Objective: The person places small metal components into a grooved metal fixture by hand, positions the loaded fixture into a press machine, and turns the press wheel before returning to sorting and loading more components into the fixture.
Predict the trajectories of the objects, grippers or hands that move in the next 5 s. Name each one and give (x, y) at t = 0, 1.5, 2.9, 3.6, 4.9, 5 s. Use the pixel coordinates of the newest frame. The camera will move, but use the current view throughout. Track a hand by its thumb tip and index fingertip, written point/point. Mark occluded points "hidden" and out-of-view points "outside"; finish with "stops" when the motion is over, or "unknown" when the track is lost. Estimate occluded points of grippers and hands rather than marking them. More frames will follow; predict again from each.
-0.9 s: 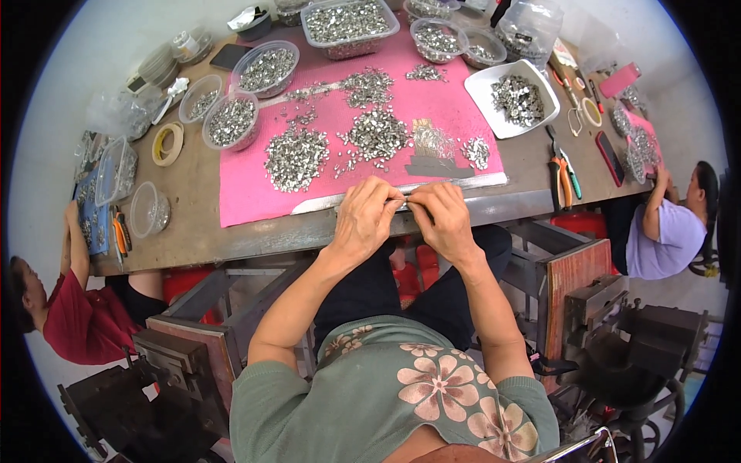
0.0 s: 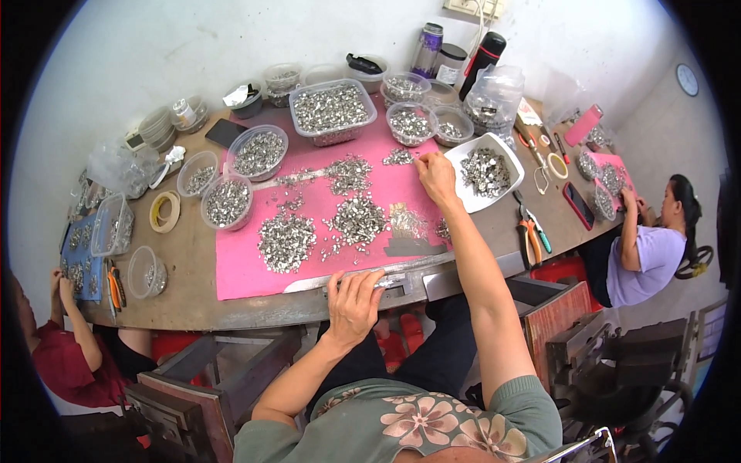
small silver metal component: (416, 161) (394, 277) (393, 279) hidden hidden hidden
small silver metal component: hidden hidden (423, 244) (389, 279) hidden hidden
left hand: (380, 289)/(379, 272) (382, 283)/(376, 274) (383, 285)/(378, 273) (383, 285)/(379, 273) (321, 257)/(316, 253) (321, 256)/(317, 253)
right hand: (419, 163)/(422, 162) (399, 276)/(400, 272) (423, 245)/(429, 243) (393, 278)/(392, 274) (358, 259)/(357, 257) (359, 260)/(361, 258)

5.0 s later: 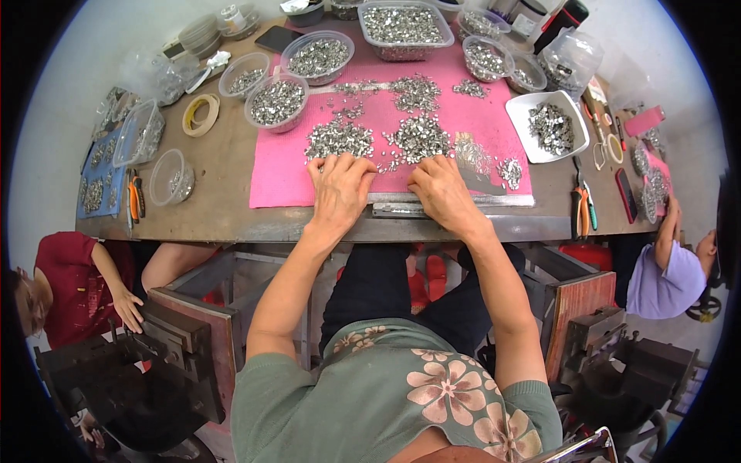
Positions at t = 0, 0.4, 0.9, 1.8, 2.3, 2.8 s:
small silver metal component: (409, 188) (409, 196) (401, 209) hidden hidden hidden
small silver metal component: (376, 171) (387, 189) (396, 209) hidden hidden hidden
small silver metal component: hidden hidden hidden (395, 171) (408, 202) (406, 209)
left hand: (372, 174)/(369, 171) (381, 192)/(382, 187) (391, 210)/(390, 203) (393, 215)/(393, 207) (375, 166)/(376, 160) (372, 176)/(371, 173)
right hand: (412, 186)/(415, 184) (414, 201)/(415, 197) (407, 210)/(407, 203) (400, 174)/(400, 168) (412, 202)/(415, 199) (412, 210)/(414, 206)

